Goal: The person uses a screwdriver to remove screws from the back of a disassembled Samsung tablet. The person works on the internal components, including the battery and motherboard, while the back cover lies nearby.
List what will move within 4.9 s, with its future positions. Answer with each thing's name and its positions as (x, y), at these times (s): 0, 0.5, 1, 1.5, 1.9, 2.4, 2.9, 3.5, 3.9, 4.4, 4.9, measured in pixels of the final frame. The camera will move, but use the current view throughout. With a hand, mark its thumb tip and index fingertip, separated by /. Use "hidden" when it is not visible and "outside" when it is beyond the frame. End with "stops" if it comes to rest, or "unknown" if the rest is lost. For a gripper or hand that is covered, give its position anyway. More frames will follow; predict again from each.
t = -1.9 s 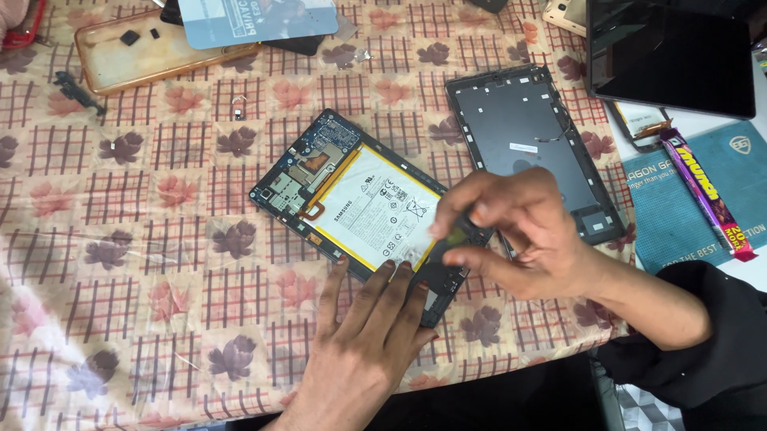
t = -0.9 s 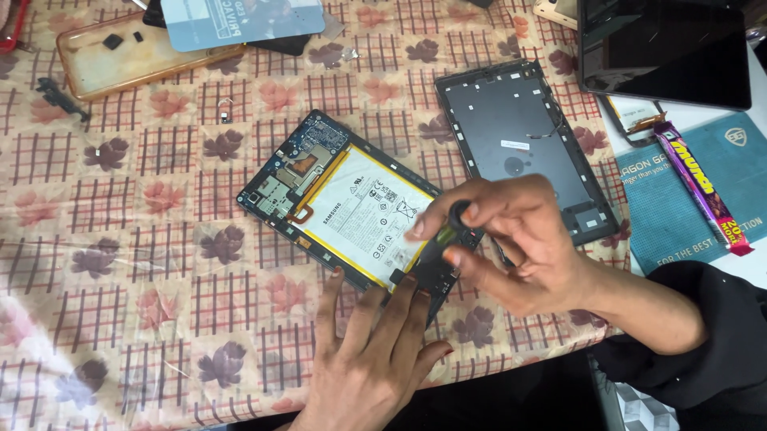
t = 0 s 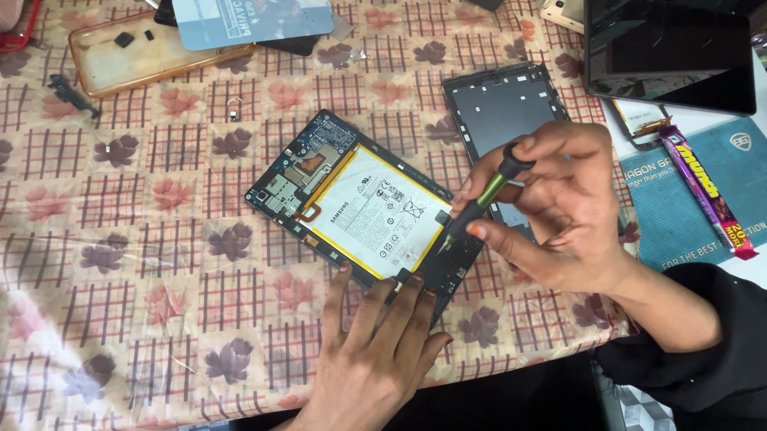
black and green screwdriver: (484, 198) (529, 114) (548, 115) (577, 106) (585, 108) (469, 273) (455, 298) (450, 320) (459, 316) (452, 312) (473, 326)
left hand: (444, 340)/(422, 297) (442, 334)/(423, 298) (439, 336)/(424, 299) (436, 336)/(423, 300) (433, 336)/(424, 296) (412, 331)/(406, 290) (389, 327)/(397, 306) (392, 327)/(399, 308) (400, 334)/(405, 311) (402, 336)/(410, 315) (405, 338)/(410, 320)
right hand: (479, 224)/(519, 153) (516, 138)/(541, 75) (532, 132)/(546, 113) (548, 115)/(571, 102) (557, 114)/(576, 100) (455, 315)/(477, 210) (447, 340)/(455, 266) (448, 354)/(452, 319) (466, 344)/(466, 315) (466, 333)/(480, 302) (480, 341)/(488, 329)

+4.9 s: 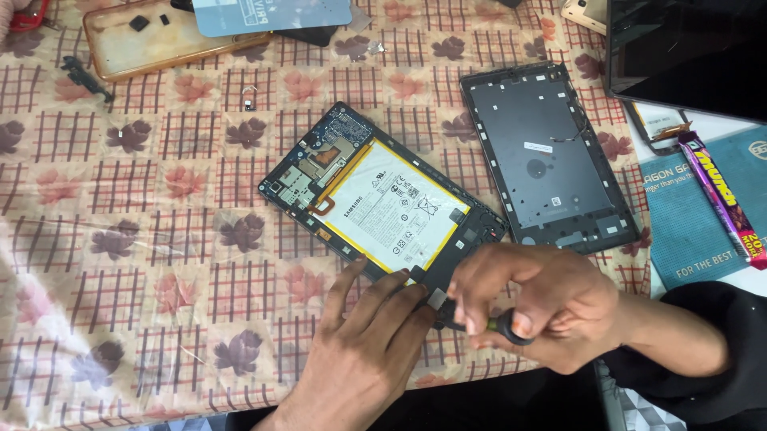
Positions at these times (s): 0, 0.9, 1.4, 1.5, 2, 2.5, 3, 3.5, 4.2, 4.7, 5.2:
black and green screwdriver: (489, 323) (514, 306) (481, 299) (490, 313) (500, 264) (607, 116) (574, 238) (453, 278) (447, 280) (446, 284) (445, 288)
left hand: (415, 332)/(421, 315) (434, 329)/(431, 301) (420, 339)/(426, 323) (430, 341)/(434, 329) (447, 374)/(461, 299) (412, 344)/(401, 271) (421, 337)/(408, 263) (424, 333)/(404, 263) (422, 337)/(405, 264) (424, 335)/(402, 265) (427, 326)/(400, 267)
right hand: (494, 339)/(508, 326) (531, 325)/(559, 262) (456, 345)/(448, 330) (452, 345)/(451, 332) (476, 292)/(464, 287) (582, 157)/(576, 143) (567, 243)/(650, 191) (450, 324)/(478, 265) (447, 327)/(471, 271) (457, 331)/(478, 274) (439, 311)/(458, 269)

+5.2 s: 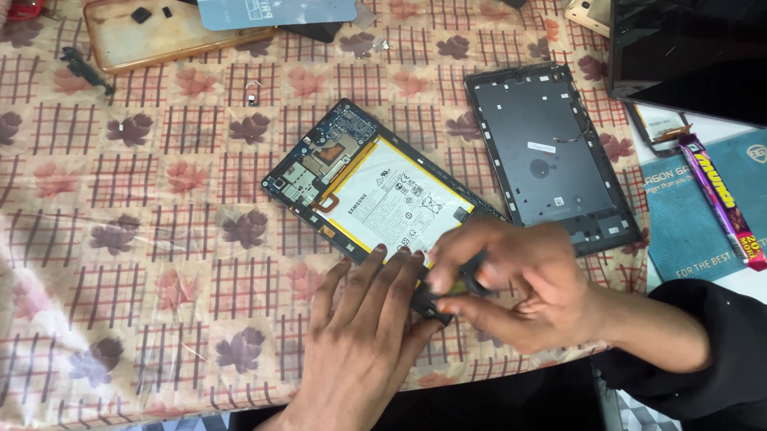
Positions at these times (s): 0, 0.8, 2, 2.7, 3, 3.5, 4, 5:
black and green screwdriver: (455, 286) (485, 275) (458, 248) (470, 281) (540, 136) (560, 124) (566, 119) (587, 95)
opened Samsung tablet with exposed battery: (386, 212) (386, 212) (386, 212) (386, 212) (382, 210) (366, 225) (369, 225) (276, 235)
left hand: (432, 324)/(406, 265) (410, 309)/(409, 281) (394, 308)/(392, 288) (410, 317)/(429, 291) (458, 344)/(467, 290) (406, 343)/(389, 333) (420, 339)/(428, 308) (316, 299)/(298, 241)
right hand: (447, 309)/(471, 268) (482, 301)/(511, 255) (455, 275)/(423, 285) (448, 316)/(448, 294) (534, 182)/(535, 170) (568, 166)/(557, 150) (554, 120)/(614, 72) (570, 110)/(657, 48)

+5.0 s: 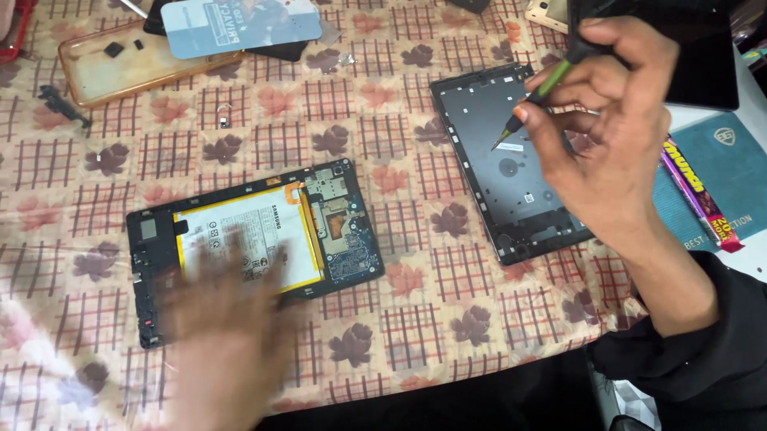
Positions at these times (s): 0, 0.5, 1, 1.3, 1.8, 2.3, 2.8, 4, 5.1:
black and green screwdriver: (542, 91) (456, 250) (461, 269) (457, 278) (460, 297) (464, 274) (462, 279) (457, 262) (433, 253)
opened Samsung tablet with exposed battery: (254, 250) (323, 267) stops
left hand: (300, 310)/(278, 254) (397, 320)/(394, 278) (401, 321)/(387, 273) (403, 322)/(386, 273) (401, 320)/(386, 269) (436, 355)/(420, 303) (442, 356)/(422, 305) (431, 334)/(419, 304) (399, 329)/(393, 326)
right hand: (530, 106)/(599, 42) (450, 287)/(465, 218) (460, 305)/(464, 246) (452, 312)/(462, 260) (467, 313)/(466, 297) (483, 292)/(492, 264) (475, 312)/(482, 265) (466, 285)/(483, 245) (455, 277)/(439, 288)

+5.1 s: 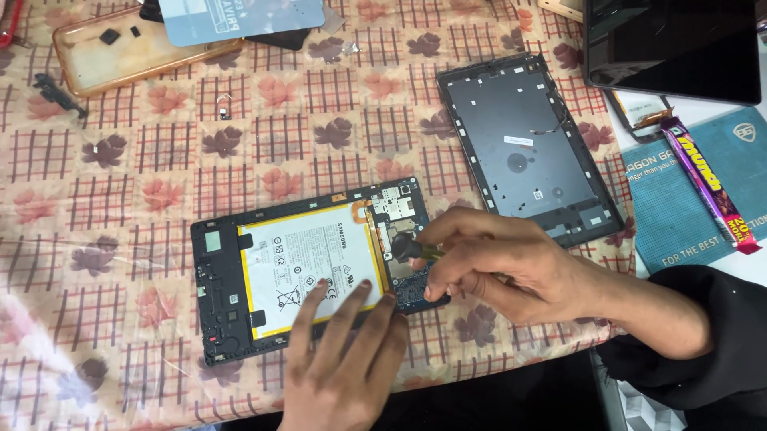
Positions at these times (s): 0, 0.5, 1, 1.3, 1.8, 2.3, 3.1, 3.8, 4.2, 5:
black and green screwdriver: (431, 253) (429, 257) (434, 263) (448, 300) (485, 357) (482, 311) (475, 231) (459, 208) (465, 208) (459, 229)
left hand: (397, 329)/(391, 326) (395, 330)/(390, 318) (395, 331)/(391, 321) (409, 342)/(402, 329) (419, 355)/(426, 333) (451, 424)/(453, 338) (388, 331)/(379, 300) (394, 329)/(395, 317) stops
right hand: (454, 277)/(438, 289) (452, 285)/(433, 290) (438, 311)/(428, 307) (438, 346)/(436, 335) (444, 335)/(474, 334) (461, 313)/(457, 297) (508, 249)/(483, 264) (450, 234)/(502, 179) (450, 236)/(507, 182) (455, 252)/(485, 202)

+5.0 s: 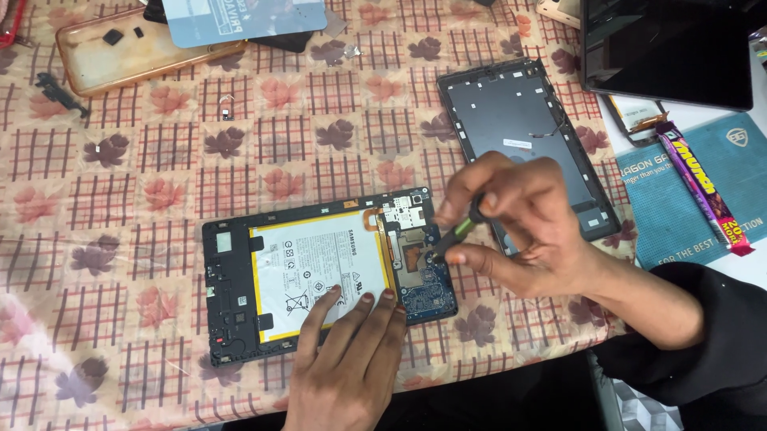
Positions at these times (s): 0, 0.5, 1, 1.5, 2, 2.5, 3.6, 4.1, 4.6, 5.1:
black and green screwdriver: (461, 230) (463, 230) (451, 223) (449, 222) (448, 231) (497, 164) (530, 109) (455, 203) (463, 220) (463, 225)
left hand: (395, 329)/(396, 315) (411, 333)/(416, 297) (417, 339)/(414, 298) (417, 340)/(414, 299) (418, 338)/(411, 291) (417, 340)/(411, 292) (424, 351)/(413, 304) (426, 355)/(418, 317) (424, 356)/(410, 312) (425, 356)/(410, 313)
right hand: (457, 252)/(488, 203) (459, 265)/(496, 197) (444, 247)/(474, 188) (442, 248)/(465, 190) (456, 252)/(464, 209) (505, 178)/(542, 125) (496, 141)/(484, 138) (454, 236)/(486, 146) (451, 252)/(477, 181) (450, 256)/(478, 199)

